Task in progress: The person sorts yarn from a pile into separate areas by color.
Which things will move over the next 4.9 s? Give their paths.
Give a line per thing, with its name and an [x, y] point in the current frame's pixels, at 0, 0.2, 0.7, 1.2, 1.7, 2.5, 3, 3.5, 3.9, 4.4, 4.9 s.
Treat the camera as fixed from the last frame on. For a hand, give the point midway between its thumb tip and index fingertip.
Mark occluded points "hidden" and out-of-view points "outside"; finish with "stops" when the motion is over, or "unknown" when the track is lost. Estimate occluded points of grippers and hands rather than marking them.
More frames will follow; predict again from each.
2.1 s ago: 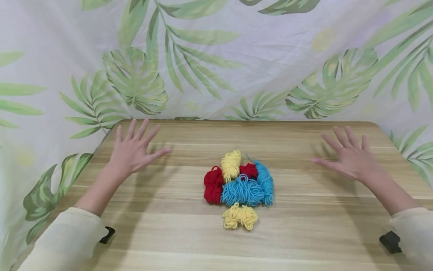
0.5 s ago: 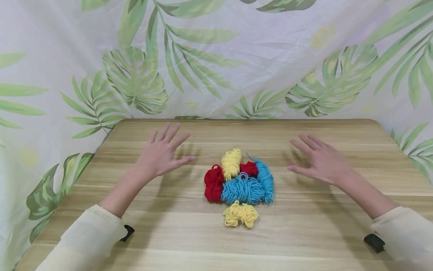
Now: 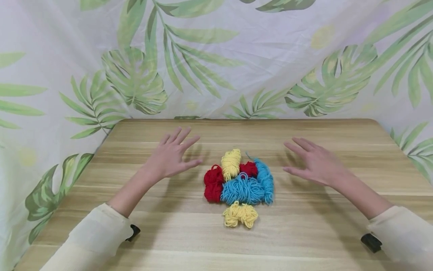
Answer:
large red yarn bundle: [214, 184] [214, 184] [214, 184] [214, 184] [214, 184] [214, 185] [214, 185] [213, 185] [212, 183] [210, 177] [206, 172]
right hand: [276, 155] [273, 156] [267, 157] [260, 159] [255, 161] [249, 163] [247, 162] [248, 163] [247, 163] [244, 165] [244, 167]

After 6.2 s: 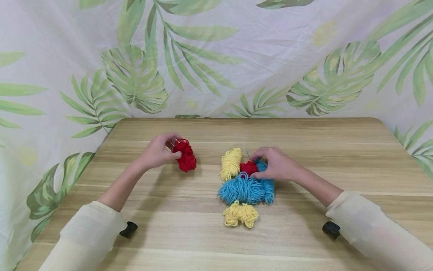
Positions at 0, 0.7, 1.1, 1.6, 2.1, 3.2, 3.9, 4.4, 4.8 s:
large red yarn bundle: [185, 156] [177, 152] [171, 150] [166, 150] [162, 149] [156, 163] stops
left hand: [175, 148] [166, 145] [161, 144] [157, 143] [151, 143] [147, 157] [146, 154] [148, 151] [148, 150]
right hand: [242, 168] [242, 164] [241, 167] [241, 167] [240, 167] [241, 167] [243, 164] [246, 160] [247, 159]

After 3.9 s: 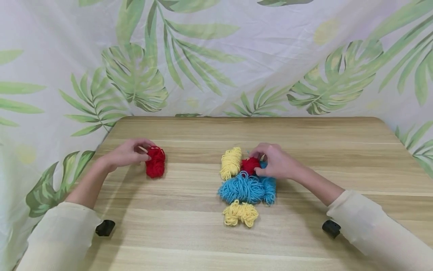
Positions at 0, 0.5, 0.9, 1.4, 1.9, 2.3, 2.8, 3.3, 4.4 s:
small red yarn bundle: [251, 166] [253, 163] [253, 161] [254, 159] [249, 158] [243, 157] [234, 157] [228, 157] [214, 157]
right hand: [244, 164] [246, 160] [247, 158] [249, 156] [243, 155] [238, 154] [230, 154] [223, 154] [209, 154]

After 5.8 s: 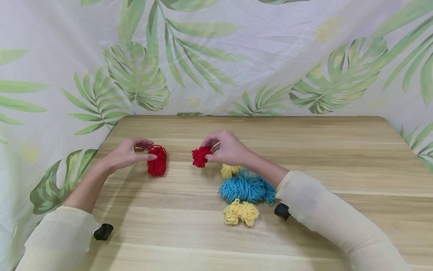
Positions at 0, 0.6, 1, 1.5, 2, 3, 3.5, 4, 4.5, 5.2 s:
small red yarn bundle: [201, 157] [194, 158] [190, 158] [185, 158] [182, 159] [176, 158] stops
right hand: [196, 153] [190, 154] [185, 155] [181, 155] [177, 155] [170, 155] stops

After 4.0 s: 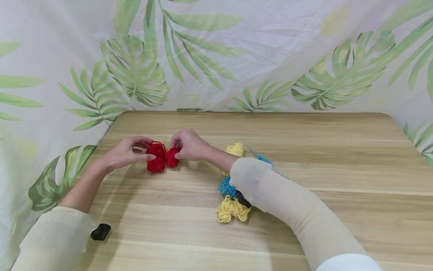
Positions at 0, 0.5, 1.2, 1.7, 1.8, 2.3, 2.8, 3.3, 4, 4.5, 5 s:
left hand: [148, 149] [147, 149] [148, 149] [148, 147] [148, 147] [153, 146] [159, 145] [171, 143] [182, 144] [191, 145] [199, 147]
right hand: [167, 153] [168, 153] [170, 154] [176, 150] [179, 150] [190, 152] [203, 152] [217, 152] [230, 150] [236, 152] [245, 153]

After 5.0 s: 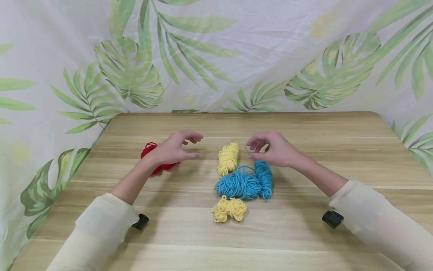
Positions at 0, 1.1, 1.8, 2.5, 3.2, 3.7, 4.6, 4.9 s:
slim blue yarn bundle: [264, 178] [264, 178] [264, 178] [263, 176] [267, 177] [270, 172] [269, 161] [270, 158]
left hand: [195, 147] [218, 154] [219, 157] [217, 157] [220, 162] [225, 168] [230, 179] [231, 180]
right hand: [240, 152] [242, 161] [242, 162] [248, 161] [249, 164] [252, 159] [254, 149] [254, 147]

